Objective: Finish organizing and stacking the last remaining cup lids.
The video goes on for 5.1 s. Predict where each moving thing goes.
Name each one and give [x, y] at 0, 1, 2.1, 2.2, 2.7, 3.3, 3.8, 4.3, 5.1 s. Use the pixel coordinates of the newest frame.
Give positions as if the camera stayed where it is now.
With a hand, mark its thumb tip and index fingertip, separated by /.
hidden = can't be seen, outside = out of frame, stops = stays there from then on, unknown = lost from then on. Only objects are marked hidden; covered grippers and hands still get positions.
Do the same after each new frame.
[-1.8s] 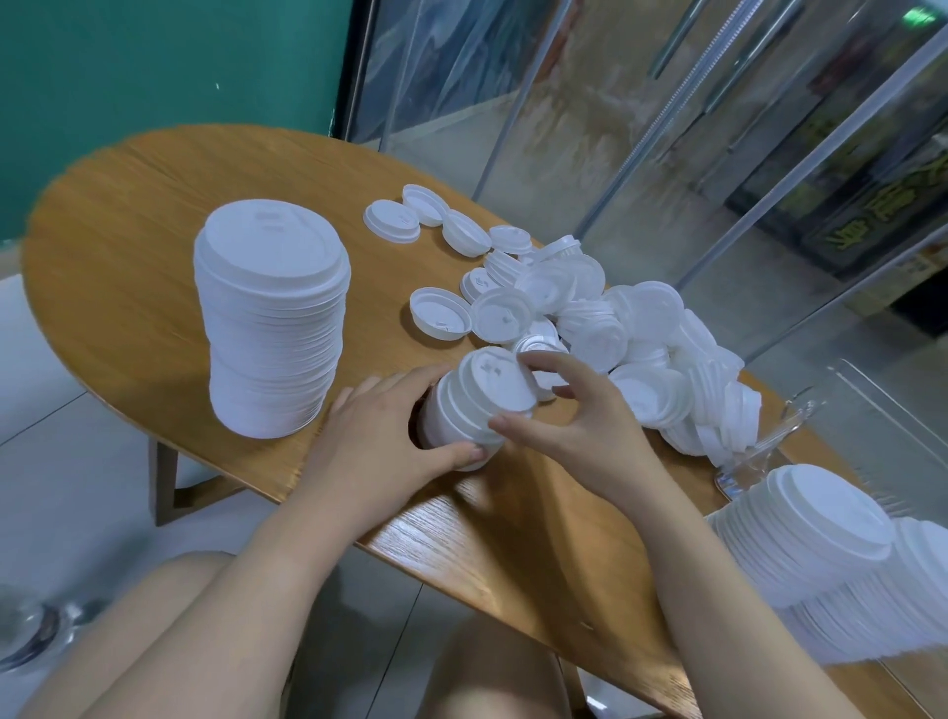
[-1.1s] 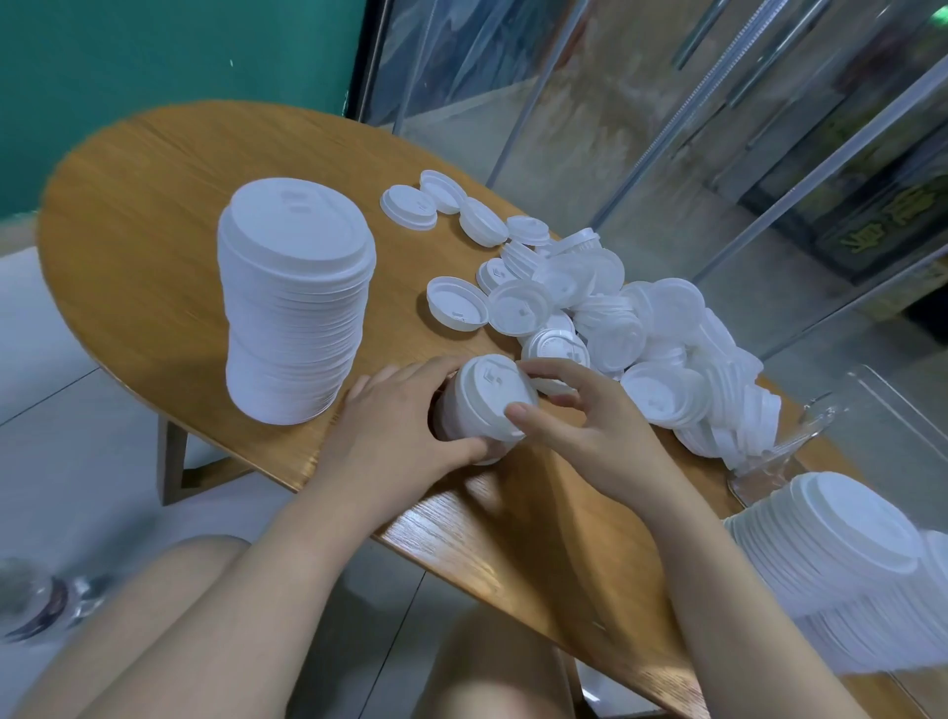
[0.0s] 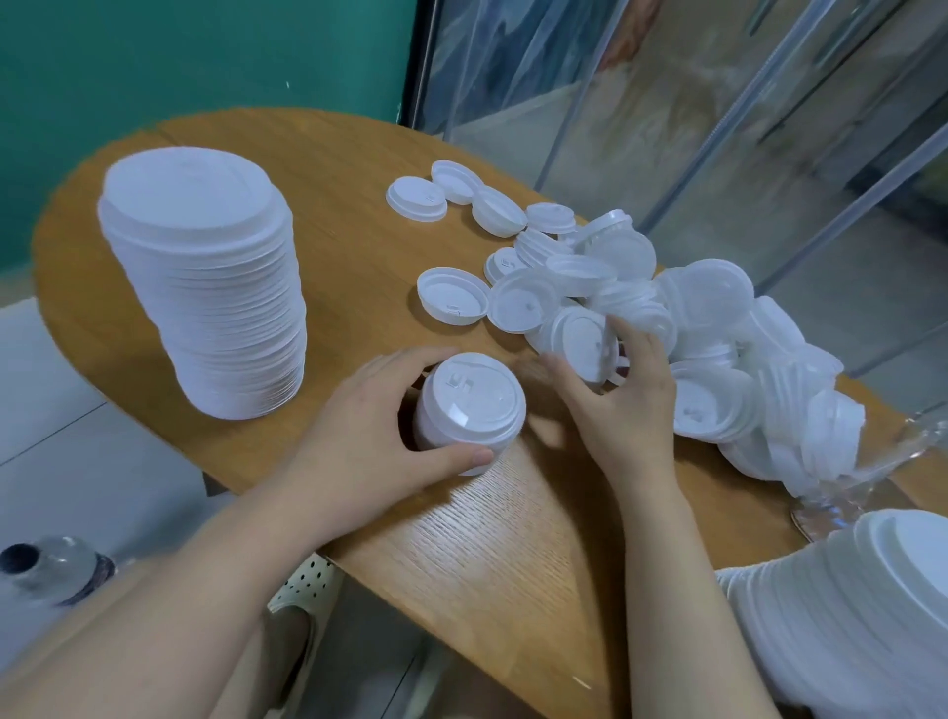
short stack of white cup lids: [468, 412] [485, 420] [471, 421] [470, 423] [463, 409] [457, 395] [458, 396] [454, 405] [463, 391]
white plastic cup lid: [582, 344] [579, 352] [484, 391] [485, 392] [471, 389] [465, 379] [466, 379] hidden hidden
white plastic cup lid: hidden [547, 373] [547, 373] [547, 373] [547, 373] [543, 368] [563, 335] [482, 371] [472, 373]
left hand: [489, 463]/[476, 360] [495, 462]/[491, 372] [474, 463]/[475, 366] [472, 466]/[475, 371] [458, 465]/[461, 368] [471, 460]/[463, 349] [472, 445]/[464, 352] [473, 447]/[468, 348] [473, 451]/[474, 347]
right hand: [545, 356]/[598, 321] [540, 367]/[592, 317] [479, 418]/[485, 338] [483, 417]/[483, 344] [570, 360]/[570, 339] [520, 390]/[579, 336] [540, 363]/[579, 325] [484, 401]/[501, 338] [540, 308]/[573, 301]

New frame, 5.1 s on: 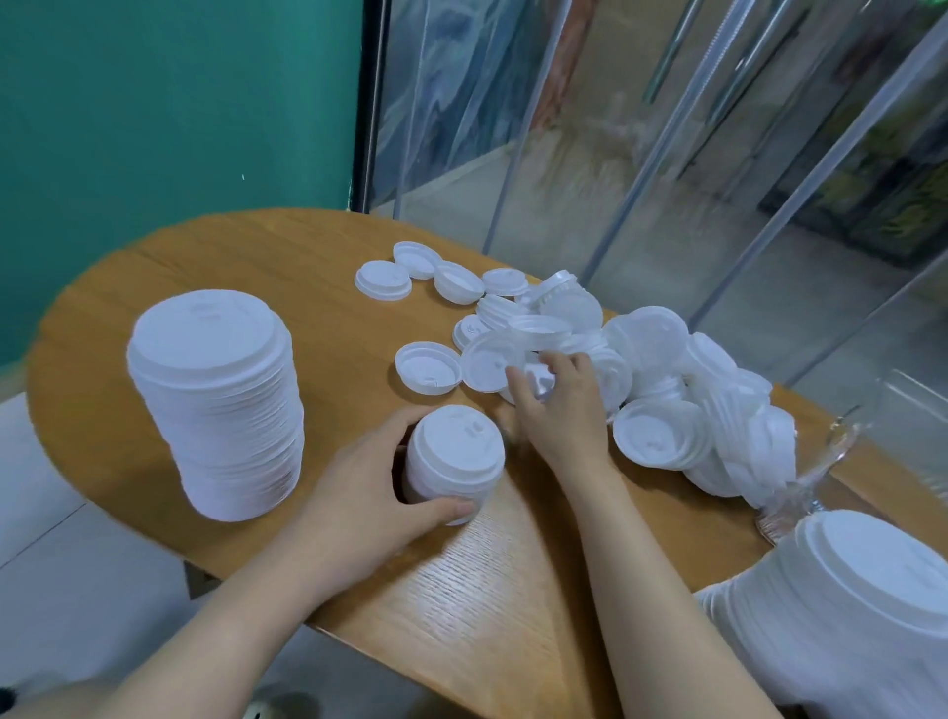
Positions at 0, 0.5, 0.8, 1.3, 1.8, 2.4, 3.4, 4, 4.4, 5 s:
short stack of white cup lids: [453, 460] [447, 456] [435, 455] [428, 450] [423, 451] [424, 450] [420, 455] [437, 455] [438, 454] [442, 463]
white plastic cup lid: [459, 443] [453, 439] [439, 435] [432, 431] [429, 432] [428, 430] hidden hidden hidden hidden
white plastic cup lid: [492, 362] [486, 368] [500, 400] [486, 416] [485, 413] [483, 362] [427, 432] [439, 443] [434, 444] [436, 452]
white plastic cup lid: [428, 366] [428, 366] [428, 366] [428, 366] [428, 366] [428, 366] [428, 366] [411, 372] [402, 343] [433, 376]
left hand: [469, 514]/[457, 418] [466, 512]/[452, 419] [456, 508]/[437, 420] [449, 499]/[425, 418] [443, 503]/[422, 417] [446, 498]/[420, 414] [456, 502]/[414, 398] [472, 501]/[430, 405] [472, 500]/[433, 409] [478, 494]/[443, 419]
right hand: [509, 369]/[537, 358] [507, 380]/[512, 375] [514, 400]/[511, 372] [472, 445]/[481, 397] [469, 437]/[480, 389] [483, 411]/[484, 346] [433, 449]/[418, 397] [406, 395]/[406, 330] [393, 359]/[404, 314] [436, 405]/[453, 332]

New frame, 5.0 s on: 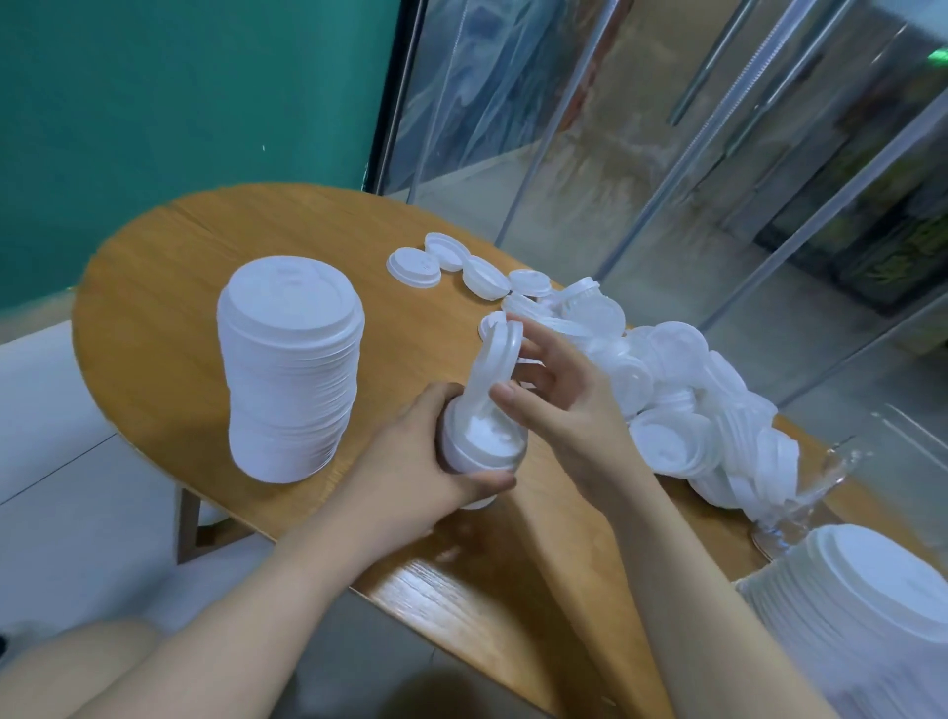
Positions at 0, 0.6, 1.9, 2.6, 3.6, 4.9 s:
white plastic cup lid: [493, 363] [513, 412] [492, 424] [491, 422] [483, 423] hidden
white plastic cup lid: [547, 370] [547, 370] [547, 370] [538, 366] [532, 389] [491, 422]
right hand: [490, 391]/[502, 324] [514, 451]/[527, 397] [517, 427]/[507, 406] [527, 377]/[553, 356] [524, 431]/[534, 368] [489, 448]/[497, 389]

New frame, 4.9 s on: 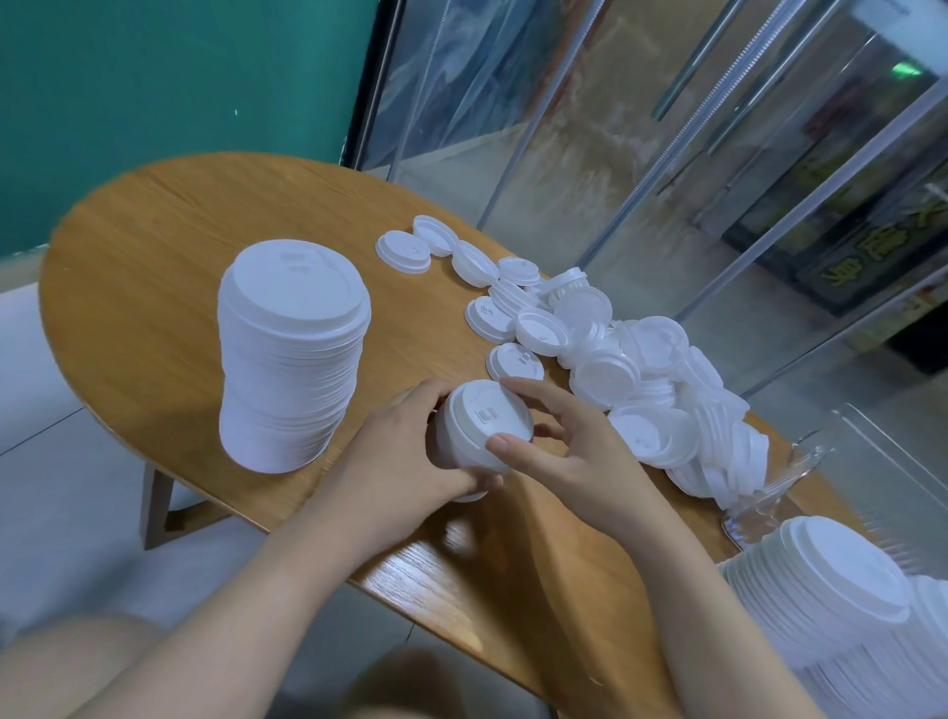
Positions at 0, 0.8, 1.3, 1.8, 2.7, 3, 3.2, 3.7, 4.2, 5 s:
short stack of white cup lids: [477, 440] [485, 437] [487, 438] [487, 440] [491, 435] [494, 433] [494, 431] [492, 431] [495, 441] [492, 444]
white plastic cup lid: [514, 365] [514, 365] [555, 356] [511, 411] [501, 422] stops
white plastic cup lid: [541, 331] [541, 331] [541, 331] [541, 331] [541, 331] [533, 331] [530, 326] [525, 347] [520, 348] [570, 389]
left hand: [501, 482]/[479, 393] [501, 495]/[482, 406] [507, 492]/[485, 404] [509, 488]/[489, 398] [525, 497]/[485, 369] [531, 488]/[498, 392] [532, 486]/[497, 392] [529, 481]/[495, 391] [530, 490]/[499, 399] [529, 488]/[500, 398]
right hand: [491, 441]/[495, 381] [497, 374]/[527, 357] [551, 370]/[575, 344] [507, 449]/[530, 392] [546, 381]/[557, 360] [535, 350]/[540, 336] [527, 349]/[529, 342] [524, 376]/[524, 353] [525, 375]/[523, 376] [569, 395]/[579, 394]

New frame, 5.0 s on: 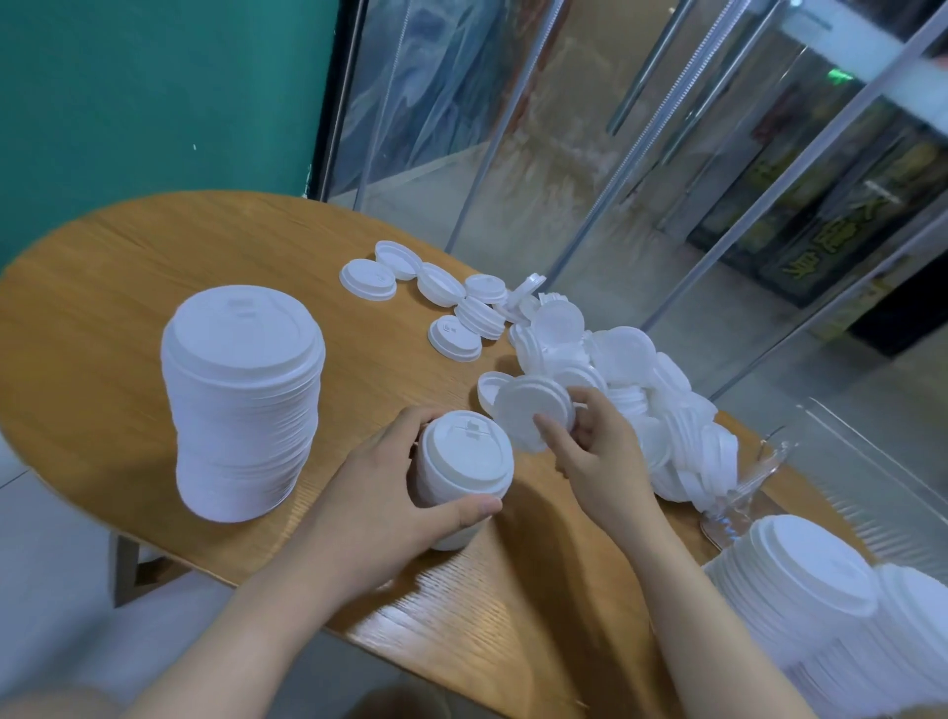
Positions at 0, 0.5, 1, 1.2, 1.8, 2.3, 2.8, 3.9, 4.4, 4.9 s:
short stack of white cup lids: [461, 473] [459, 477] [461, 478] [462, 479] [461, 472] [442, 429] [426, 418] [397, 401] stops
white plastic cup lid: [533, 412] [527, 494] [546, 429] [495, 442] [473, 455] [449, 408] [433, 392] [402, 377] hidden hidden
white plastic cup lid: [367, 279] [367, 279] [367, 279] [367, 279] [367, 279] [367, 279] [363, 269] [410, 298] [415, 369] [405, 368]
left hand: [500, 514]/[466, 425] [492, 527]/[467, 425] [491, 529]/[468, 426] [495, 529]/[468, 425] [479, 542]/[466, 433] [463, 485]/[432, 391] [447, 481]/[422, 387] [417, 458]/[386, 374] [415, 458]/[394, 366] [415, 455]/[396, 367]
right hand: [538, 414]/[548, 412] [510, 512]/[533, 462] [545, 456]/[548, 412] [485, 477]/[501, 418] [466, 493]/[485, 415] [465, 314]/[471, 307] [355, 293]/[380, 262] [413, 330]/[425, 280] [404, 401]/[423, 340] [400, 399]/[413, 343]

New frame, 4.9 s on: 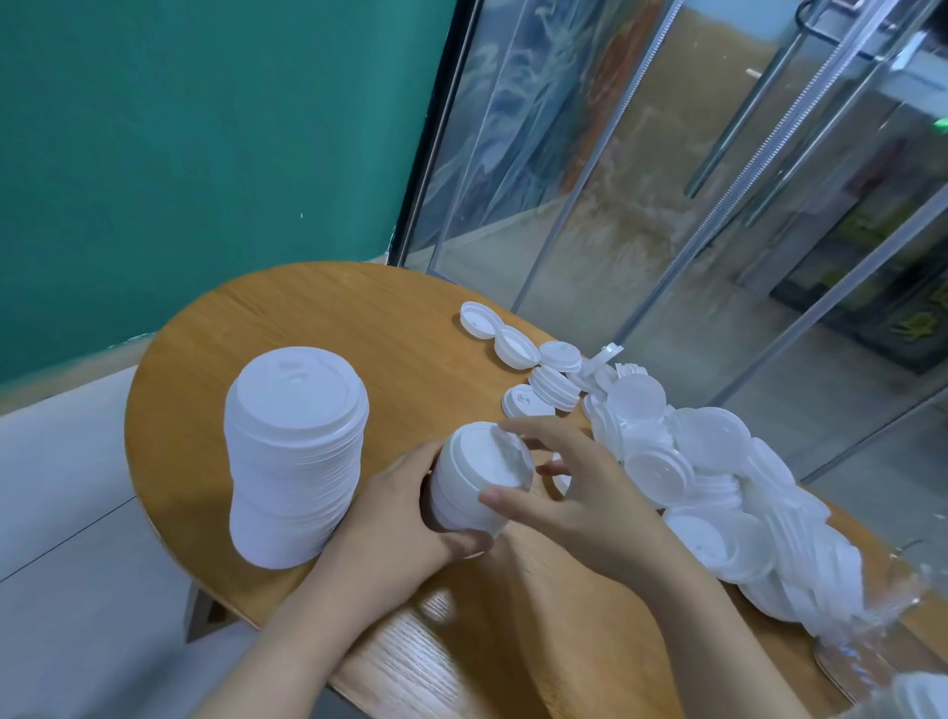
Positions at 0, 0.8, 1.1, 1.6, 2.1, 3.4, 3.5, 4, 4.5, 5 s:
short stack of white cup lids: [477, 482] [478, 436] [480, 435] [478, 438] [478, 439] [484, 438] stops
white plastic cup lid: [490, 458] [488, 409] [490, 408] [489, 414] [489, 412] hidden hidden hidden hidden hidden
white plastic cup lid: [515, 347] [511, 343] [519, 330] [539, 366] [549, 380] [495, 413] [494, 415] stops
white plastic cup lid: [564, 474] [564, 474] [564, 474] [564, 474] [564, 474] [564, 474] [564, 474] [579, 474] [591, 465] [568, 486]
left hand: [490, 542]/[476, 447] [496, 490]/[470, 407] [498, 492]/[473, 404] [499, 497]/[475, 409] [497, 498]/[473, 414] [495, 490]/[484, 408] [494, 494]/[481, 409] [496, 497]/[474, 412] [499, 496]/[474, 410] [501, 500]/[478, 420]
right hand: [483, 489]/[495, 425] [513, 353]/[512, 350] [512, 348]/[519, 350] [548, 358]/[550, 330] [535, 390]/[558, 353] [485, 439]/[506, 402] [485, 443]/[506, 407] [554, 450]/[568, 435] [582, 477]/[584, 481] [552, 491]/[584, 451]

